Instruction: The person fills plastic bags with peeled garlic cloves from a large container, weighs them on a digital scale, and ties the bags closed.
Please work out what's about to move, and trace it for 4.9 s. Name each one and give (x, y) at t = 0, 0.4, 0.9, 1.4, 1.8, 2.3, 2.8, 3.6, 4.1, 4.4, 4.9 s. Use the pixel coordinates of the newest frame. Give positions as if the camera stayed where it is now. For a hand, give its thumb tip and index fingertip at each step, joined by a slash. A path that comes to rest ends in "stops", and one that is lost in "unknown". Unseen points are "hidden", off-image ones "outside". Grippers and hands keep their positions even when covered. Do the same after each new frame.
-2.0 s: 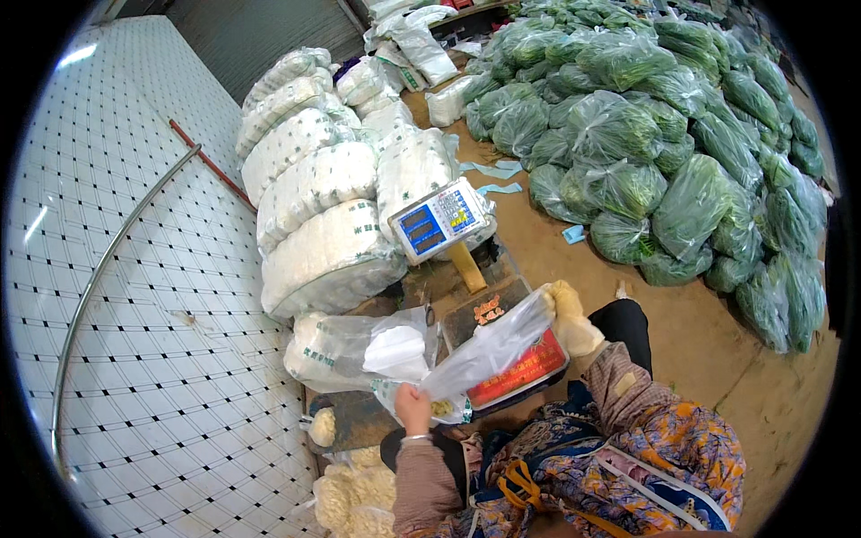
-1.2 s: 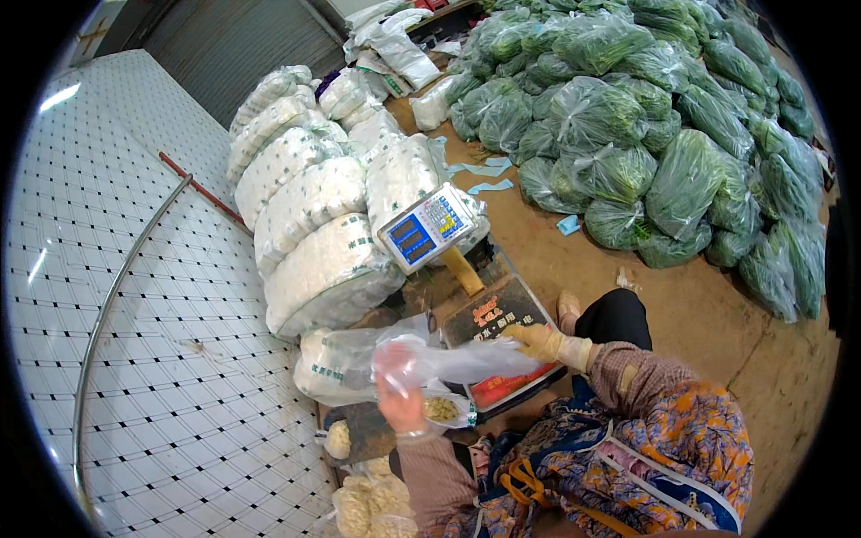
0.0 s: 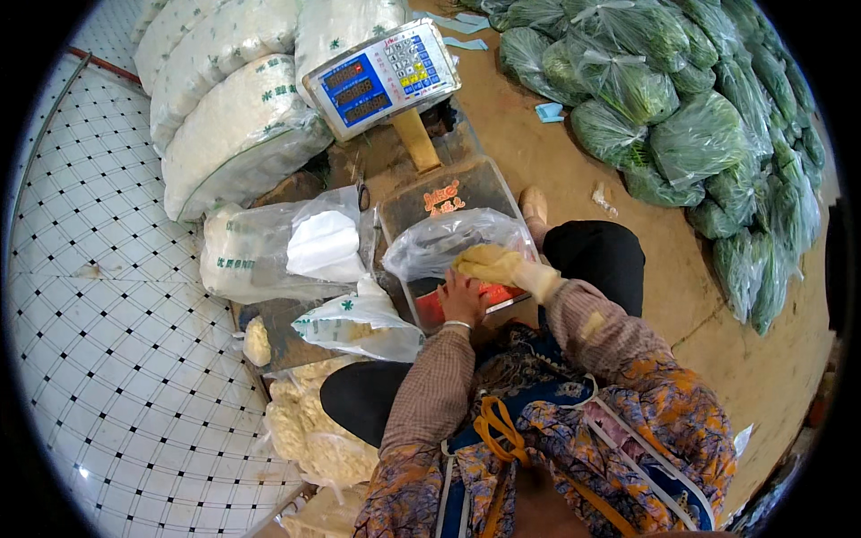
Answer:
clear plastic bag: (451, 242) (454, 237) (484, 221) (484, 221) (484, 221) (452, 232) (461, 243) (484, 252) (464, 271) stops
white garlic bag with green print: (358, 327) (358, 327) (323, 335) (421, 334) (462, 283) (456, 269) (477, 265) (482, 249) (471, 258) (481, 253) (456, 250)
left hand: (486, 297)/(475, 273) (450, 323)/(428, 295) (302, 346)/(311, 331) (389, 304)/(411, 282) (396, 230)/(387, 230) (406, 312)/(405, 308) (428, 301)/(398, 271) (437, 267)/(418, 233) (427, 295)/(430, 272) (442, 286)/(436, 272) (414, 233)/(409, 251)
right hand: (471, 263)/(463, 248) (466, 257)/(461, 230) (352, 351)/(337, 335) (401, 332)/(389, 301) (444, 252)/(439, 241) (465, 248)/(467, 232) (531, 284)/(537, 270) (528, 298)/(526, 280) (490, 331)/(502, 296) (501, 281)/(496, 273) (500, 256)/(504, 207)

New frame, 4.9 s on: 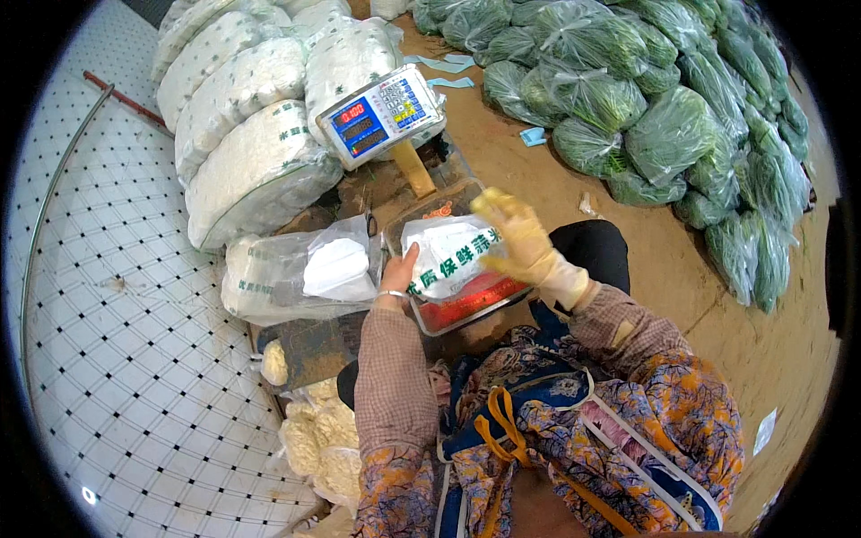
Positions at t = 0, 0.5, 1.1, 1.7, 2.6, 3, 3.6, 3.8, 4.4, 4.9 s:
clear plastic bag: (457, 280) (450, 280) (472, 284) (480, 282) (444, 270) stops
white garlic bag with green print: (452, 257) (425, 253) (428, 255) (388, 254) outside outside stops
stack of folded white plastic bags: (338, 269) (338, 269) (338, 269) (338, 269) (338, 269) (338, 269) (338, 269) (337, 270) (322, 261) (352, 207)
left hand: (415, 245)/(413, 264) (375, 265)/(375, 267) (396, 268)/(384, 262) (458, 259)/(452, 248) outside (287, 451)/(287, 440) (300, 318)/(303, 317) (286, 313)/(288, 311) (273, 314)/(276, 308) (275, 314)/(277, 308)
right hand: (487, 252)/(484, 209) (434, 210)/(433, 208) (430, 183)/(424, 178) (433, 220)/(422, 217) (502, 187)/(491, 169) (450, 239)/(431, 204) (379, 256)/(360, 228) (359, 289)/(344, 264) (340, 251)/(339, 244) (370, 212)/(361, 186)

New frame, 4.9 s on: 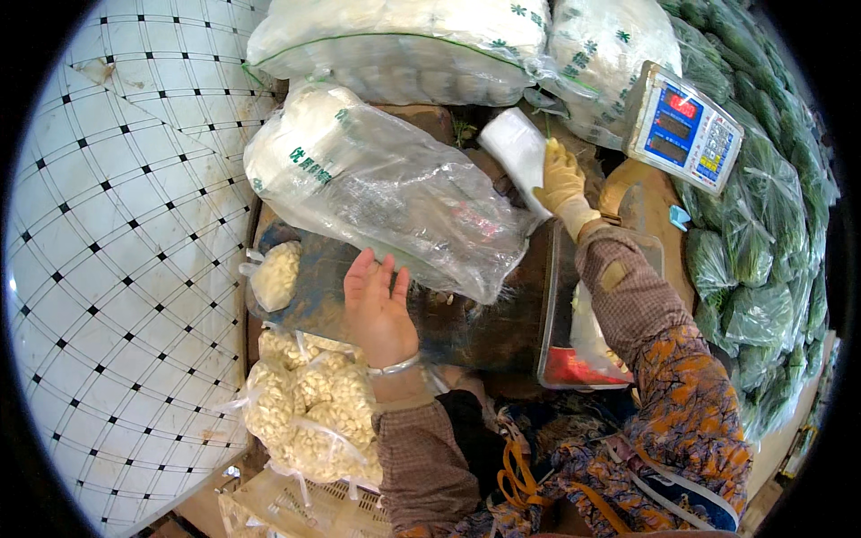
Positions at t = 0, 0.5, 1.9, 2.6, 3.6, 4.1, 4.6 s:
large clear sack of garlic bags: (379, 188) (376, 184) (377, 235) (373, 245) (393, 233) stops
white garlic bag with green print: hidden hidden (388, 218) (389, 212) (422, 318) (481, 351) (487, 354)
left hand: (372, 267)/(371, 252) (356, 277)/(352, 262) (362, 290)/(348, 272) (365, 282)/(352, 269) (412, 360)/(374, 301) (455, 354)/(444, 332) (454, 365)/(451, 340)
right hand: (539, 182)/(553, 146) (394, 282)/(385, 259) (401, 240)/(404, 206) (428, 264)/(432, 275) (426, 270)/(424, 298) (533, 290)/(523, 311) (527, 351)/(525, 326)

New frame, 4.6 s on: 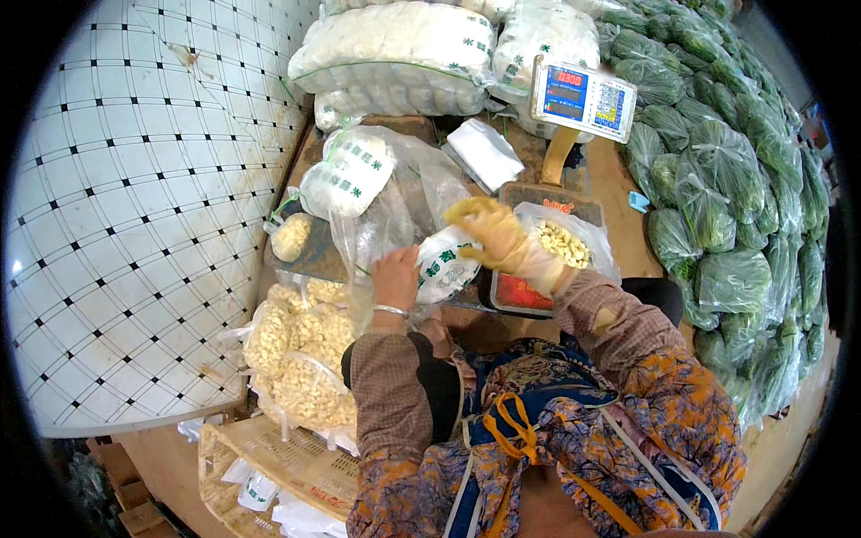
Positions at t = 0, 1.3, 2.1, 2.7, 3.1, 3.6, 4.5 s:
white garlic bag with green print: (444, 264) (443, 269) (435, 268) (440, 267) (445, 268) (450, 259) (450, 244)
left hand: (418, 270)/(416, 251) (426, 250)/(426, 246) (407, 258)/(406, 254) (412, 257)/(412, 257) (417, 252)/(418, 251) (433, 253)/(433, 242) (433, 272)/(431, 266)
right hand: (463, 238)/(457, 214) (443, 242)/(446, 242) (438, 244)/(436, 241) (426, 250)/(428, 246) (425, 249)/(423, 245) (455, 247)/(462, 241) (498, 169)/(502, 165)

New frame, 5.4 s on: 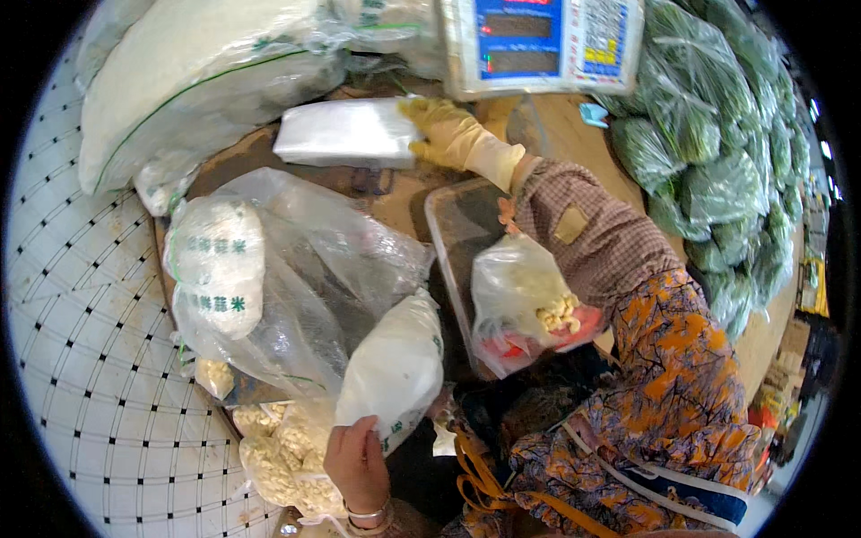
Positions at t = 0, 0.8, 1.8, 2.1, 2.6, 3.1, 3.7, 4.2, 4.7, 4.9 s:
stack of folded white plastic bags: (350, 133) (347, 163) stops
large clear sack of garlic bags: (289, 280) (289, 280) (289, 280) (289, 280) (289, 280) (284, 302) (263, 313) stops
white garlic bag with green print: (393, 371) (336, 364) (379, 365) (391, 374) (409, 393) (408, 387) (402, 387) (400, 391) (408, 404) (405, 410)
red-handled scissors: hidden hidden hidden hidden hidden hidden (329, 218) (367, 213) (437, 364) (415, 307)
left hand: (371, 436)/(373, 423) (294, 406)/(272, 400) (325, 405)/(318, 390) (354, 394)/(346, 386) (418, 410)/(412, 410) (443, 423)/(436, 425) (434, 424)/(424, 427) (402, 420)/(397, 418) (392, 415)/(388, 416) (388, 421)/(384, 423)
right hand: (419, 141)/(413, 103) (611, 327)/(620, 310) (698, 252)/(697, 236) (606, 288)/(598, 262) (422, 247)/(395, 218) (381, 259)/(381, 206) (361, 227)/(341, 204) (382, 265)/(364, 218) (456, 362)/(433, 351) (444, 328)/(421, 305)

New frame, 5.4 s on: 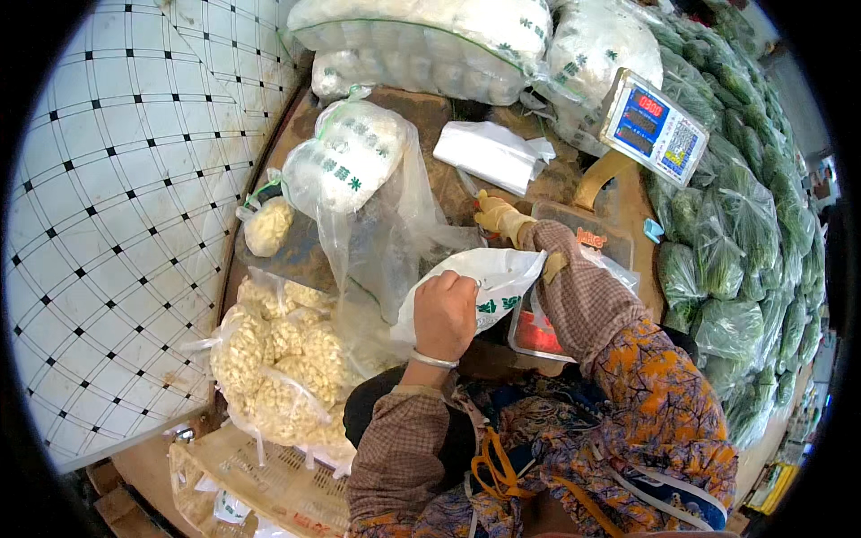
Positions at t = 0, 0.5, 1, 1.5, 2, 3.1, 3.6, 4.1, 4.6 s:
clear plastic bag: (612, 273) (612, 273) (612, 273) (612, 273) (612, 273) (576, 265) (587, 259) (594, 250) (607, 280)
white garlic bag with green print: (478, 288) (466, 301) (446, 308) (449, 319) (592, 425) (565, 334) (555, 322) (567, 320) (579, 329)
red-handled scissors: (476, 194) (493, 204) stops
left hand: (472, 289)/(467, 290) (443, 277)/(447, 284) (367, 280)/(368, 280) (391, 286)/(397, 283) (581, 346)/(581, 356) (547, 273)/(547, 264) (550, 256)/(552, 239) (556, 262)/(551, 251) (563, 265)/(557, 255)
right hand: (470, 214)/(475, 199) (491, 301)/(475, 270) (502, 280)/(499, 273) (488, 308)/(483, 297) (628, 435)/(620, 416) (574, 289)/(568, 280) (579, 269)/(575, 256) (601, 265)/(609, 250) (616, 310)/(627, 293)

